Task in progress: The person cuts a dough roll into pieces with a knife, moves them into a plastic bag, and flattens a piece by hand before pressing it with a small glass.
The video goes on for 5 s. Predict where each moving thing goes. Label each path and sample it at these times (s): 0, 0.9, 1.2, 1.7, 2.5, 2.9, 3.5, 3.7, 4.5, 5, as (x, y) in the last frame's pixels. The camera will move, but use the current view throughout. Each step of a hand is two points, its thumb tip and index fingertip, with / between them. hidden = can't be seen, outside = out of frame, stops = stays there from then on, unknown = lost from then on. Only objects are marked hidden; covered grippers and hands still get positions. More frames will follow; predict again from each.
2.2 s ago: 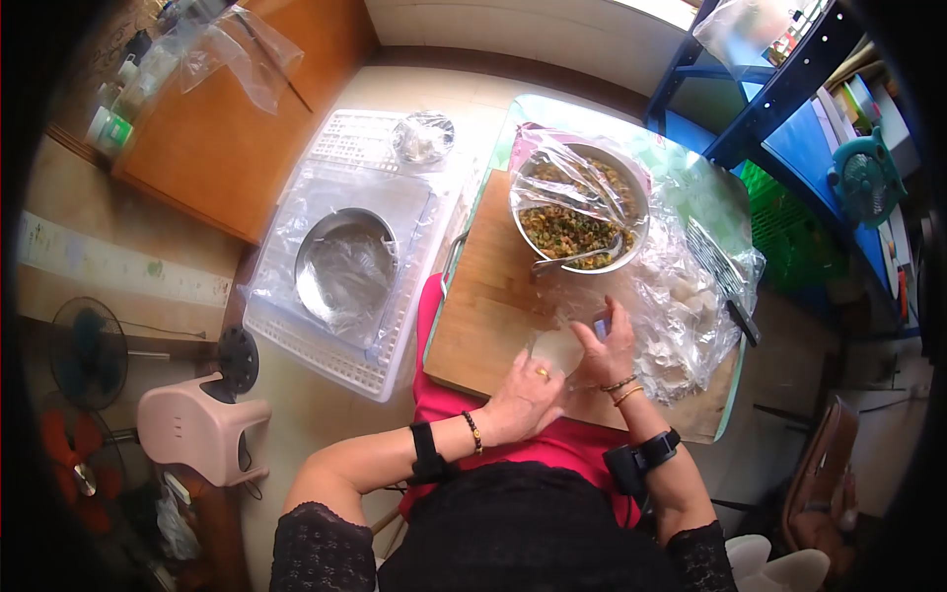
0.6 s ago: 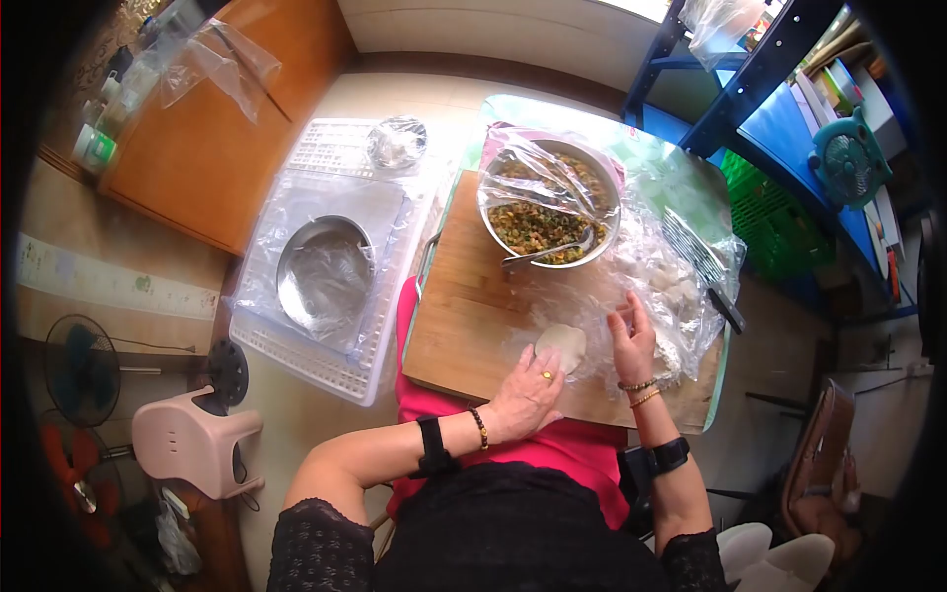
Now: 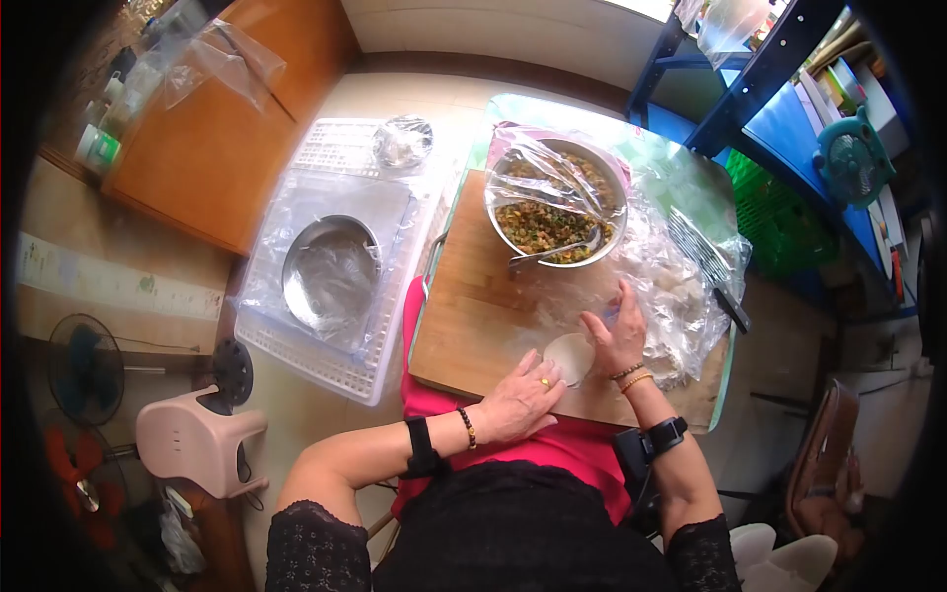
flat round dough piece: (568, 360) (531, 351) (527, 343) (566, 354) (563, 357) (545, 353) (534, 356) (547, 357) (528, 337) (554, 348)
small clear glass: (599, 318) (537, 345) (583, 311) (572, 351) (593, 312) (547, 357) (538, 354) (565, 318) (584, 322) (564, 345)
left hand: (549, 422)/(565, 385) (538, 426)/(545, 390) (544, 401)/(542, 361) (554, 431)/(568, 396) (548, 428)/(562, 393) (542, 430)/(554, 398) (534, 423)/(549, 389) (537, 423)/(549, 386) (551, 390)/(543, 346) (553, 428)/(560, 393)
right hand: (578, 321)/(615, 283) (531, 352)/(549, 309) (570, 313)/(603, 275) (564, 359)/(592, 316) (574, 316)/(611, 280) (547, 361)/(563, 316) (534, 361)/(556, 315) (555, 323)/(587, 290) (571, 325)/(600, 294) (554, 359)/(568, 316)

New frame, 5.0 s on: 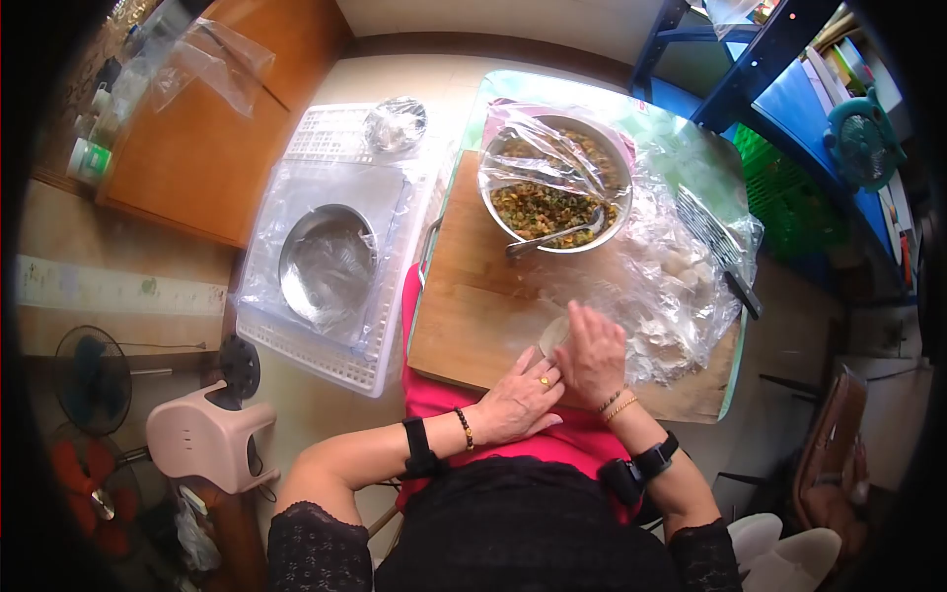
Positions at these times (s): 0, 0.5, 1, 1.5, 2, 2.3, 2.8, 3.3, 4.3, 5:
flat round dough piece: (556, 337) (551, 347) (553, 341) (547, 341) (530, 342) (541, 347) (537, 344) (523, 338) (569, 342) (546, 342)
small clear glass: (567, 334) (567, 330) (591, 297) (570, 301) (539, 336) (578, 292) (561, 302) (535, 330) (612, 302) (596, 301)
left hand: (556, 421)/(564, 385) (556, 412)/(563, 373) (553, 410)/(556, 373) (542, 419)/(555, 385) (532, 420)/(547, 386) (537, 421)/(551, 382) (524, 419)/(541, 383) (523, 400)/(525, 358) (554, 413)/(569, 377) (551, 404)/(552, 371)
right hand: (557, 349)/(571, 305) (570, 338)/(586, 291) (579, 298)/(608, 255) (559, 310)/(591, 266) (531, 354)/(543, 307) (564, 299)/(594, 254) (540, 311)/(577, 271) (529, 346)/(553, 298) (596, 307)/(636, 272) (583, 309)/(620, 264)

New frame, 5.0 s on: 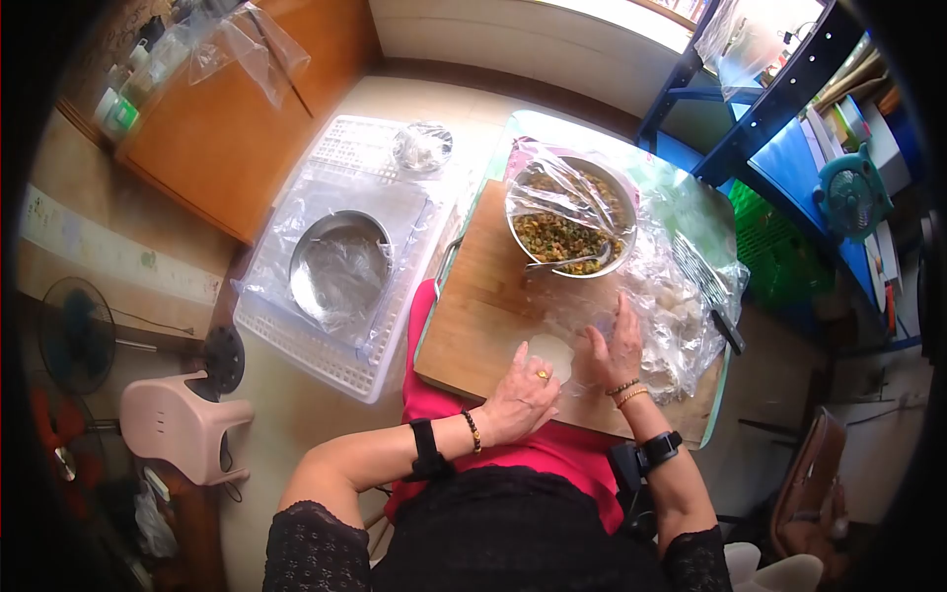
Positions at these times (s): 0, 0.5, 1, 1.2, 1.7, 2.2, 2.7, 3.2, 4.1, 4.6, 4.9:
flat round dough piece: (549, 358) (526, 348) (563, 366) (562, 365) (555, 358) (558, 357) (546, 349) (546, 348) (542, 345) (541, 346) (527, 340)
small clear glass: (596, 326) (587, 321) (576, 366) (582, 346) (570, 350) (597, 321) (564, 331) (566, 333) (585, 315) (584, 310) (547, 351)
left hand: (549, 416)/(553, 385) (542, 413)/(546, 372) (545, 431)/(561, 403) (542, 430)/(557, 403) (549, 424)/(563, 395) (547, 425)/(565, 391) (533, 423)/(550, 391) (533, 426)/(551, 391) (526, 409)/(535, 373) (526, 410)/(534, 370) (516, 399)/(523, 358)
right hand: (584, 332)/(621, 294) (570, 326)/(607, 290) (578, 381)/(588, 334) (570, 355)/(593, 308) (570, 361)/(588, 315) (582, 323)/(612, 285) (543, 347)/(572, 304) (553, 345)/(577, 309) (583, 317)/(601, 286) (567, 321)/(601, 282) (540, 363)/(557, 317)

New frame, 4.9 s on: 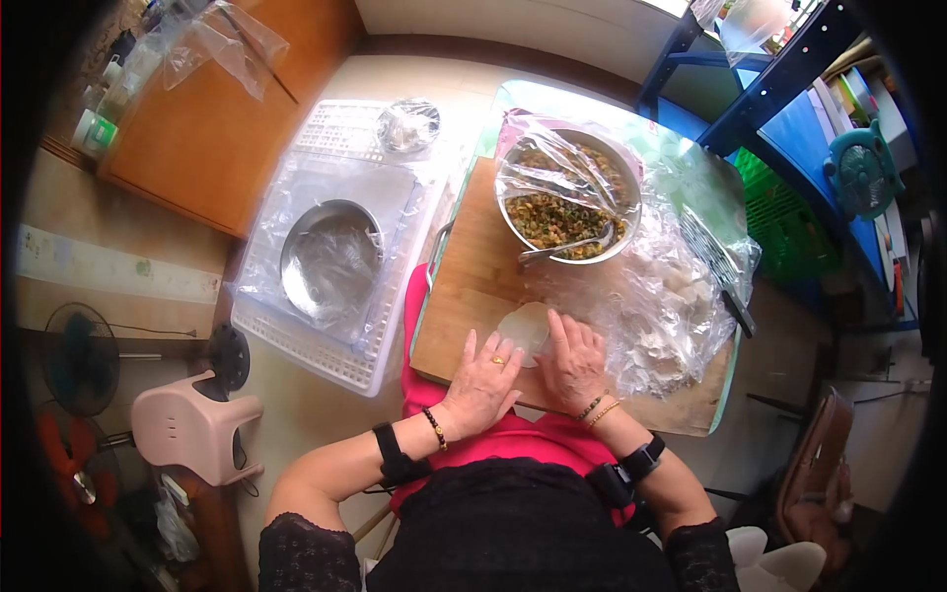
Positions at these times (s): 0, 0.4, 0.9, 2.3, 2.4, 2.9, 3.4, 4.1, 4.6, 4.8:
flat round dough piece: (525, 332) (532, 329) (575, 342) (560, 344) (558, 347) (549, 345) (535, 343) (550, 350) (538, 347) (540, 347)
small clear glass: (547, 342) (608, 328) (593, 328) (594, 304) (609, 304) (582, 309) (555, 333) (565, 352) (563, 338) (569, 317)
left hand: (517, 394)/(522, 351) (544, 377)/(540, 335) (564, 424)/(579, 391) (545, 423)/(563, 385) (547, 421)/(564, 382) (540, 418)/(557, 382) (531, 418)/(547, 377) (545, 427)/(558, 396) (545, 420)/(563, 381) (537, 419)/(555, 382)
right hand: (541, 354)/(557, 306) (595, 337)/(628, 297) (579, 339)/(605, 297) (577, 312)/(616, 275) (591, 306)/(626, 271) (569, 316)/(600, 279) (542, 339)/(572, 295) (558, 361)/(582, 317) (557, 348)/(584, 302) (549, 325)/(581, 282)

